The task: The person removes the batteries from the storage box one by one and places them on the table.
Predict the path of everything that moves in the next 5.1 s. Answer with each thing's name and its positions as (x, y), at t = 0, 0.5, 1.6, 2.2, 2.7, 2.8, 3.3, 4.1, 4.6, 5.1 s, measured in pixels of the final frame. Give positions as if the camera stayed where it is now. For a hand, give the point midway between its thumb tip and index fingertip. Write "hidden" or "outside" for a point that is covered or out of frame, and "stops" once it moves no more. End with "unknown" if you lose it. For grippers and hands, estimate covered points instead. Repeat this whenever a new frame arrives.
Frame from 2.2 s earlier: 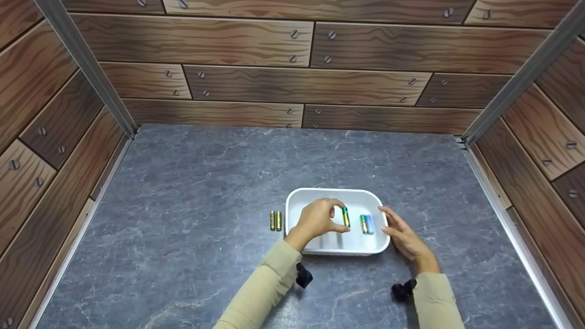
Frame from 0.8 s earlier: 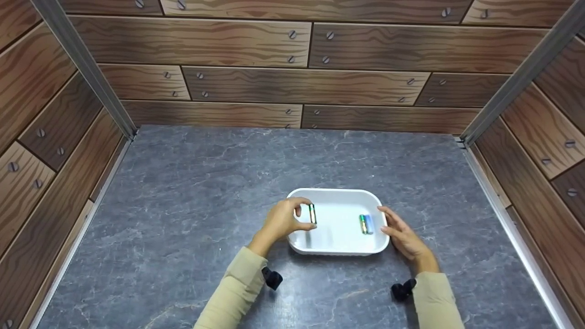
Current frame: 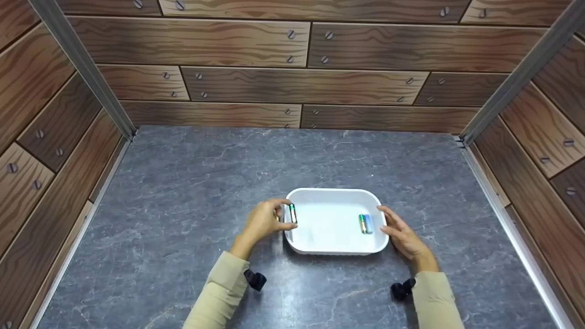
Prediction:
green and gold battery: (292, 213) (281, 214) (267, 221) stops
left hand: (303, 218) (293, 219) (279, 225) (275, 225) (274, 224) (275, 223) (282, 217) (296, 213) (314, 211) (336, 214)

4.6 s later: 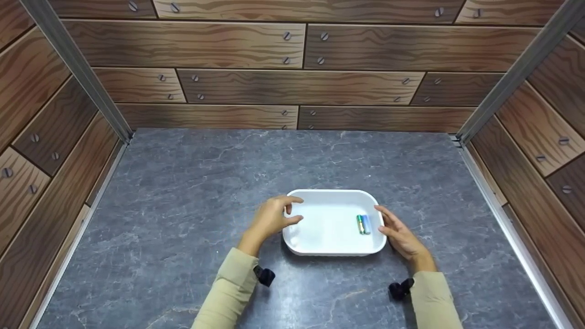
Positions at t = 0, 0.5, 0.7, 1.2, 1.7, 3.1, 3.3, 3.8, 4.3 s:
left hand: (312, 212) (334, 215) (340, 217) (355, 222) (363, 224) (365, 230) (365, 231) (363, 225) (362, 223)

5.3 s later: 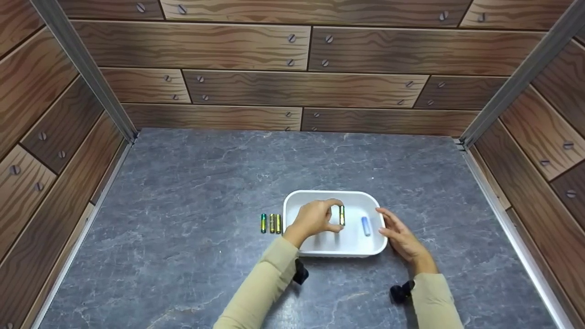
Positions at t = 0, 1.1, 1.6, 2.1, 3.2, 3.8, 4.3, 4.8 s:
green and gold battery: (342, 215) (320, 212) (313, 213) (300, 214) (273, 220) (263, 220) (259, 222) (257, 222)
left hand: (350, 220) (329, 217) (322, 218) (309, 220) (284, 224) (275, 224) (271, 226) (267, 226)

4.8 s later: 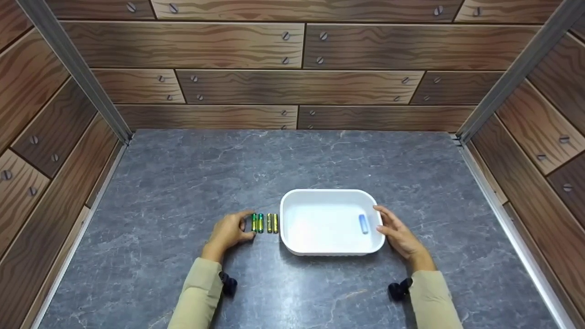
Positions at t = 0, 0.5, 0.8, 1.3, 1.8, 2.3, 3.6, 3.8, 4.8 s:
left hand: (265, 226) (265, 226) (266, 225) (267, 220) (272, 215) (277, 212) (301, 213) (307, 213) (328, 216)

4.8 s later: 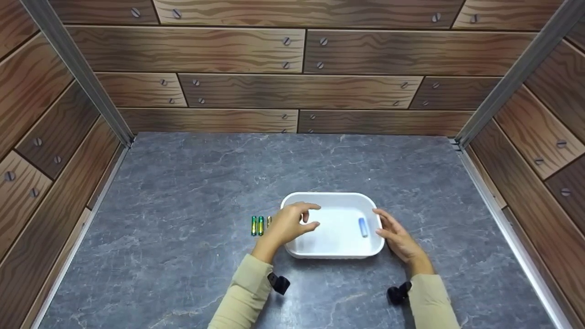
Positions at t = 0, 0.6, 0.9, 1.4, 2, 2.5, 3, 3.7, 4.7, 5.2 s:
left hand: (328, 219) (339, 223) (345, 227) (355, 226) (364, 229) (371, 230) (373, 229) (371, 232) (369, 234) (366, 228)

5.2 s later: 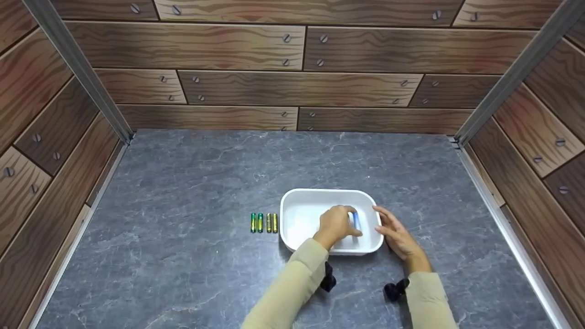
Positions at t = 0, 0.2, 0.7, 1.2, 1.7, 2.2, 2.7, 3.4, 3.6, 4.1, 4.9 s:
light blue battery: (356, 221) (354, 220) (348, 220) (340, 218) (328, 216) (316, 214) (305, 212) (291, 214) (287, 214) (277, 217) (264, 218)
left hand: (365, 226) (364, 225) (357, 225) (349, 224) (337, 222) (326, 220) (316, 218) (303, 219) (299, 220) (290, 221) (276, 222)

